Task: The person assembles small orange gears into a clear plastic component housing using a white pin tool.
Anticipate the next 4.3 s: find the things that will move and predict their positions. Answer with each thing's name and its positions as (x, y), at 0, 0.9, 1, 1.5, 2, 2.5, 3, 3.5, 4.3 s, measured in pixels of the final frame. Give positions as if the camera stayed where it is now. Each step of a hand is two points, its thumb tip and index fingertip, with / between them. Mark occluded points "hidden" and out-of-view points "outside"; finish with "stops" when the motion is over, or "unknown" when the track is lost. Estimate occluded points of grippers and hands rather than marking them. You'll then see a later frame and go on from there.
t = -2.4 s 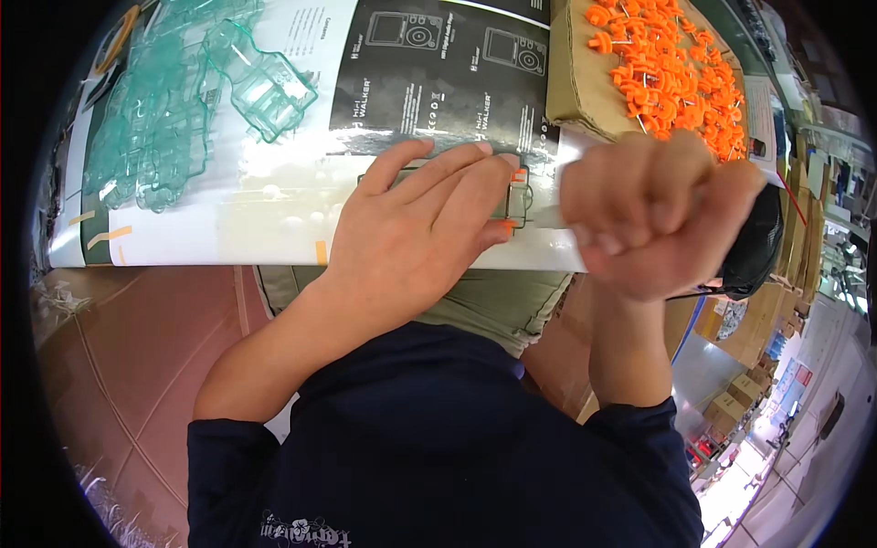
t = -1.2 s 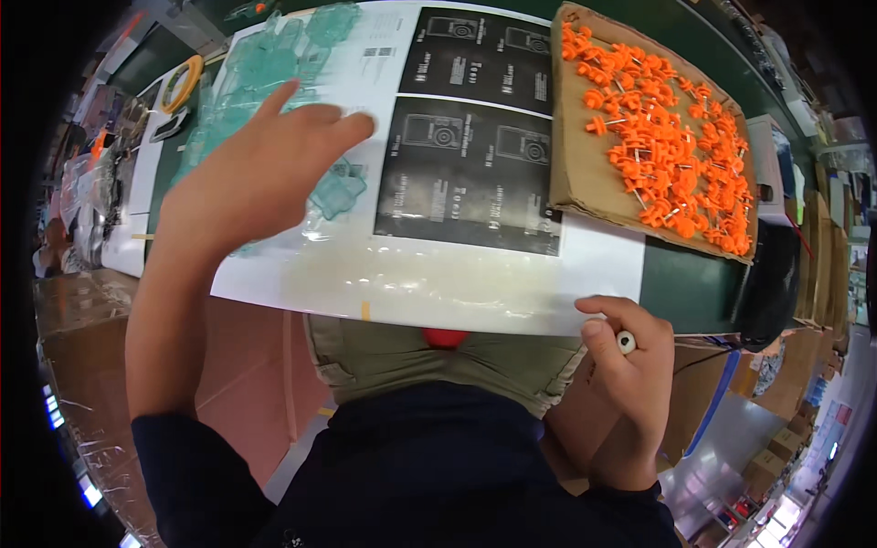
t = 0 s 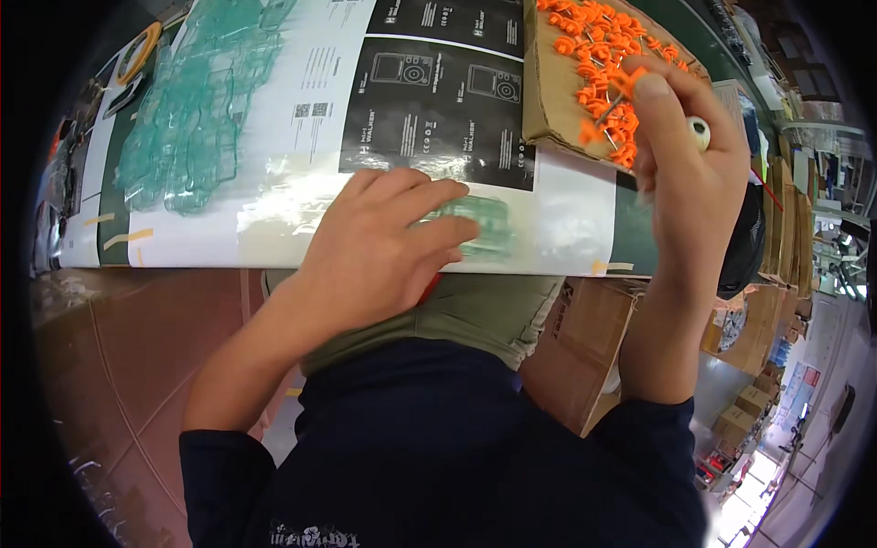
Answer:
white pin tool: (696, 134) (565, 238) (556, 228) (551, 223) (532, 230) (490, 200) (504, 197) (489, 227) (529, 237)
clear green plastic housing: (459, 223) (437, 215) (437, 215) (437, 215) (450, 212) (439, 214) (445, 210) stops
orange gear axle: (611, 107) (487, 223) (491, 227) (490, 232) (471, 210) (480, 219) (480, 216) (481, 221) (473, 211)
left hand: (434, 249)/(454, 226) (471, 259)/(494, 183) (478, 263)/(498, 190) (476, 265)/(496, 198) (454, 234)/(482, 182) (454, 235)/(476, 185) (458, 232)/(473, 187) (458, 235)/(473, 189) (438, 237)/(451, 174)
right hand: (640, 85)/(621, 62) (718, 185)/(686, 248) (734, 197)/(694, 260) (742, 226)/(679, 276) (698, 207)/(642, 264) (633, 179)/(580, 237) (630, 136)/(600, 202) (646, 221)/(584, 270) (492, 234)/(500, 197)

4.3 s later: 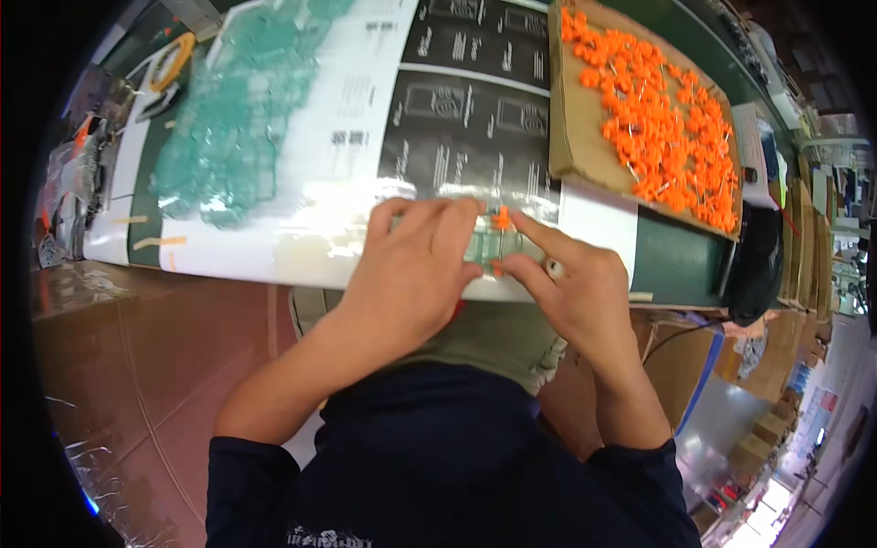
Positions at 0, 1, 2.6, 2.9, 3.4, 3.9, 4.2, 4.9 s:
white pin tool: (554, 269) (650, 265) (598, 272) (571, 287) (568, 279) (522, 224) (518, 225) (521, 254)
clear green plastic housing: (473, 238) outside stops
orange gear axle: (500, 241) outside stops
clear green plastic housing: hidden outside (474, 245) (474, 245) (477, 235) (480, 242) (481, 241) (471, 235)
orange gear axle: hidden hidden (533, 265) (527, 269) (502, 230) (504, 240) stops
left hand: (466, 266)/(481, 207) (396, 24)/outside (506, 297)/(526, 227) (501, 292)/(520, 227) (485, 252)/(504, 203) (483, 255)/(507, 207) (484, 257)/(504, 206) (490, 259)/(507, 216)
right hand: (519, 264)/(527, 229) (611, 241)/(607, 223) (753, 227)/(700, 264) (749, 242)/(698, 299) (718, 219)/(673, 279) (655, 161)/(616, 226) (618, 126)/(593, 200) (663, 223)/(613, 282)

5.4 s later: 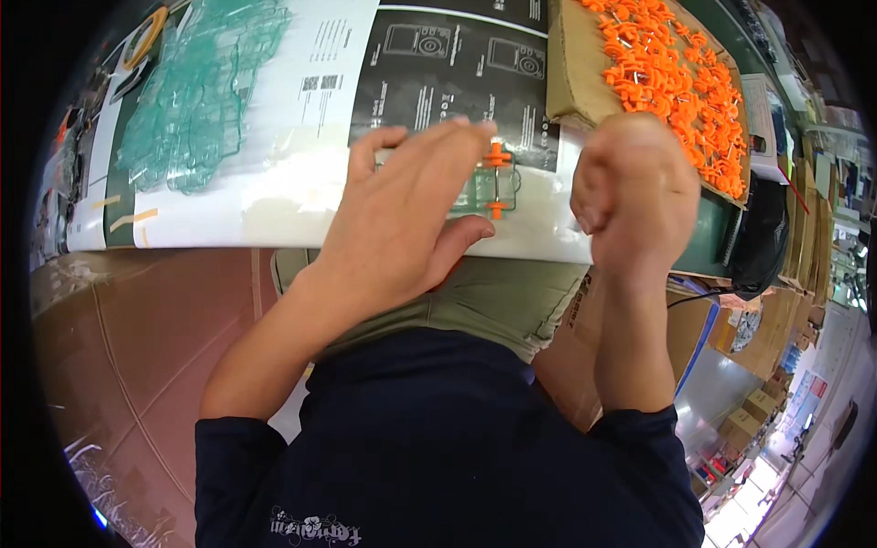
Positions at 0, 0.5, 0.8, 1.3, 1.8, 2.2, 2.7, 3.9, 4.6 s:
white pin tool: (543, 206) (562, 212) (560, 214) (567, 225) (571, 267) (635, 211) outside (593, 211) (571, 214)
clear green plastic housing: (463, 186) (452, 184) (464, 179) (462, 157) outside outside outside hidden hidden
orange gear axle: (496, 181) (496, 181) (497, 181) (500, 160) outside outside outside hidden hidden
clear green plastic housing: hidden hidden hidden outside outside outside (499, 162) (458, 188) (458, 188)
orange gear axle: hidden hidden hidden hidden hidden hidden hidden (510, 194) (516, 213)
left hand: (469, 211)/(484, 149) (449, 213)/(462, 151) (445, 212)/(459, 149) (456, 201)/(471, 138) outside (351, 4)/outside (461, 191)/(503, 156) (496, 228)/(501, 141) (492, 255)/(506, 170)
right hand: (584, 135)/(557, 162) (511, 210)/(516, 163) (503, 205)/(510, 157) (531, 213)/(532, 182) (530, 258)/(530, 235) (589, 187)/(584, 164) outside/(623, 3) (660, 129)/(636, 181) (799, 233)/(720, 287)

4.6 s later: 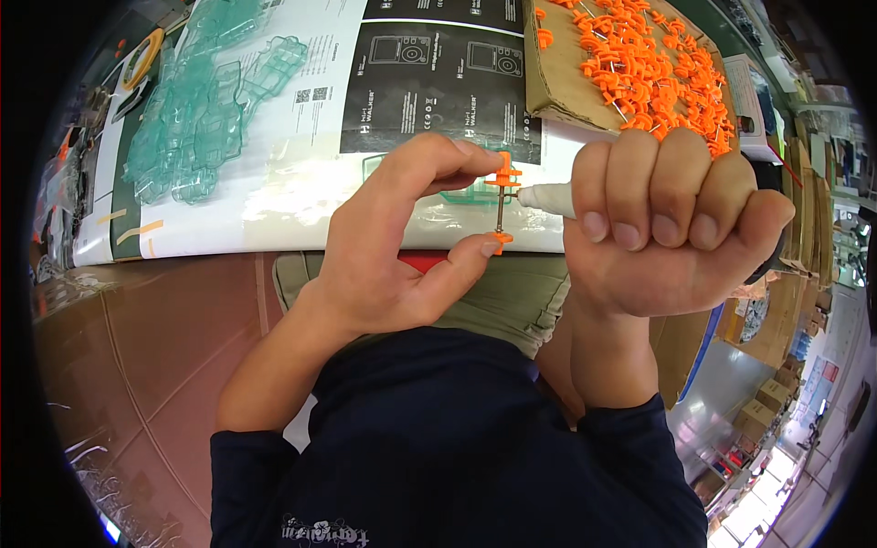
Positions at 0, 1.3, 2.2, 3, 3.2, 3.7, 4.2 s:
white pin tool: (551, 199) (527, 194) (516, 159) stops
orange gear axle: (502, 204) (495, 175) (491, 169) (492, 168) (492, 170) (492, 175) (492, 178)
left hand: (482, 247)/(488, 163) (484, 204)/(499, 152) (479, 199)/(495, 140) (481, 198)/(489, 138) (480, 201)/(489, 140) stops
right hand: (784, 195)/(708, 258) (692, 141)/(637, 203) (680, 117)/(621, 177) (677, 117)/(619, 184) (676, 123)/(619, 189) (653, 85)/(611, 153) (650, 83)/(614, 148)

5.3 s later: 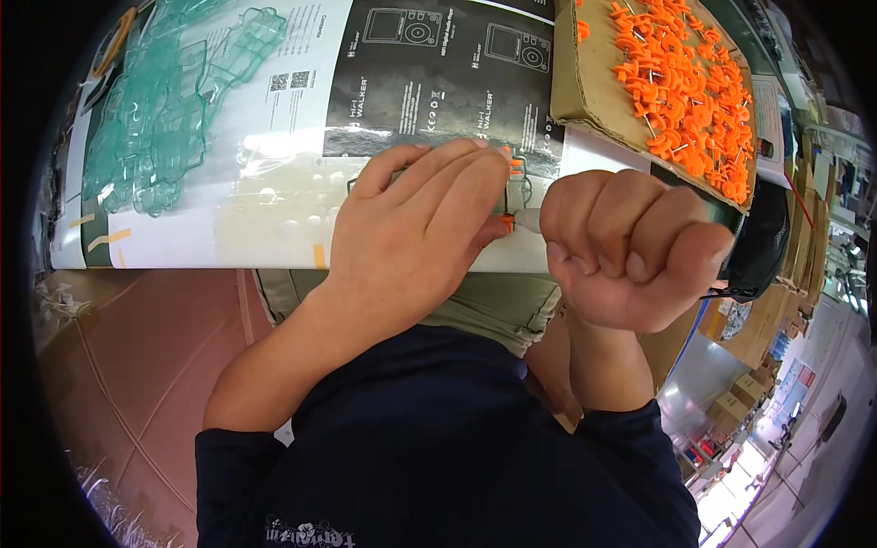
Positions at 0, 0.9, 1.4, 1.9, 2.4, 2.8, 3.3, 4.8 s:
white pin tool: (529, 219) (598, 230) (607, 282) (594, 47) (679, 59) (715, 146) (650, 228) (579, 291)
clear green plastic housing: (466, 192) (469, 174) outside outside hidden hidden hidden hidden
orange gear axle: (508, 196) (508, 169) outside outside hidden hidden hidden hidden
clear green plastic housing: (245, 49) (245, 49) (245, 49) (261, 50) (392, 68) (442, 177) (475, 193) (441, 187)
orange gear axle: (581, 19) (581, 19) (581, 19) (574, 25) (625, 45) (634, 120) (588, 184) (522, 236)
left hand: (488, 218)/(506, 166) (456, 193)/(477, 118) outside (259, 75)/(280, 1) (390, 100)/(406, 34) (437, 200)/(462, 156) (449, 222)/(468, 173) (491, 268)/(517, 194)
right hand: (724, 224)/(638, 277) (553, 221)/(562, 177) (566, 266)/(565, 234) (600, 48)/(593, 30) (651, 41)/(637, 35) (683, 103)/(654, 97) (636, 135)/(585, 135) (803, 266)/(739, 333)

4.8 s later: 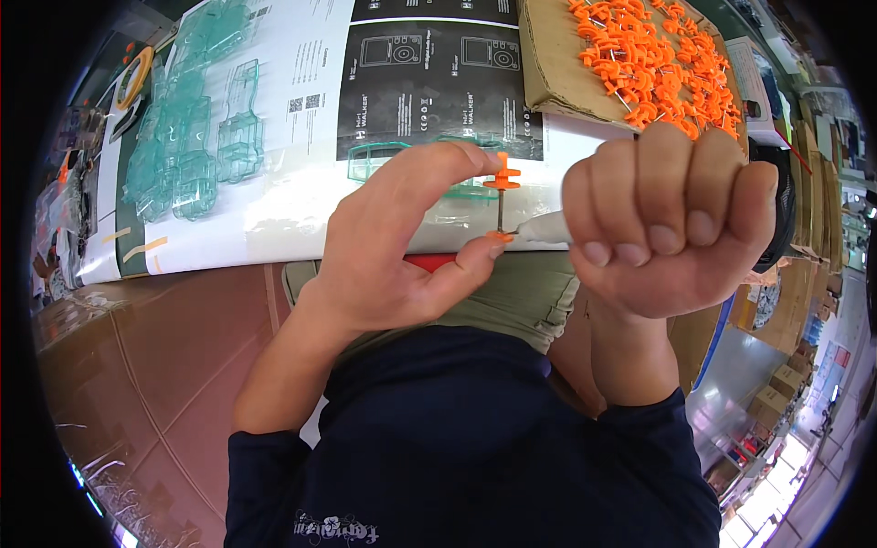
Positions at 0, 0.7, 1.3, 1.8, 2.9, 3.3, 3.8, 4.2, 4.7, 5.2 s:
white pin tool: (548, 227) (536, 212) (494, 150) (483, 149) (642, 179) (678, 191) (585, 237) (642, 236) stops
clear green plastic housing: (428, 167) (454, 174) (449, 175) (448, 177) (429, 178) (445, 184) (468, 185) (515, 220) (498, 236) (495, 248)
orange gear axle: (502, 200) (482, 176) (486, 177) (486, 176) (474, 174) (469, 173) (511, 185) (562, 216) (521, 182) (513, 186)
left hand: (483, 238)/(486, 160) (460, 200)/(483, 139) (468, 203)/(478, 145) (472, 202)/(479, 150) (477, 202)/(479, 154) (457, 225)/(449, 149) (461, 233)/(468, 138) (478, 271)/(490, 147) (468, 278)/(479, 198) (420, 239)/(495, 252)
right hand: (764, 157)/(718, 241) (684, 125)/(653, 202) (621, 48)/(595, 125) (596, 53)/(585, 126) (537, 130)/(523, 193) (820, 185)/(792, 245) (626, 150)/(599, 151) (616, 186)/(590, 158) (614, 191)/(565, 161) (617, 178)/(558, 141)

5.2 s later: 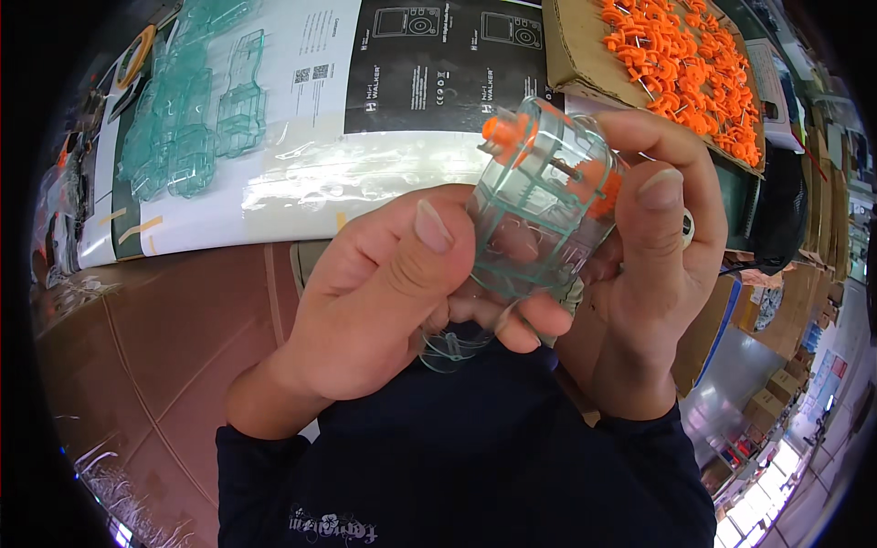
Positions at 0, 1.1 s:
white pin tool: (684, 227) (618, 165)
clear green plastic housing: (521, 230) (445, 159)
orange gear axle: (551, 160) (459, 123)
left hand: (446, 213)/(523, 234) (461, 181)/(442, 79)
right hand: (664, 161)/(594, 119) (680, 107)/(661, 117)

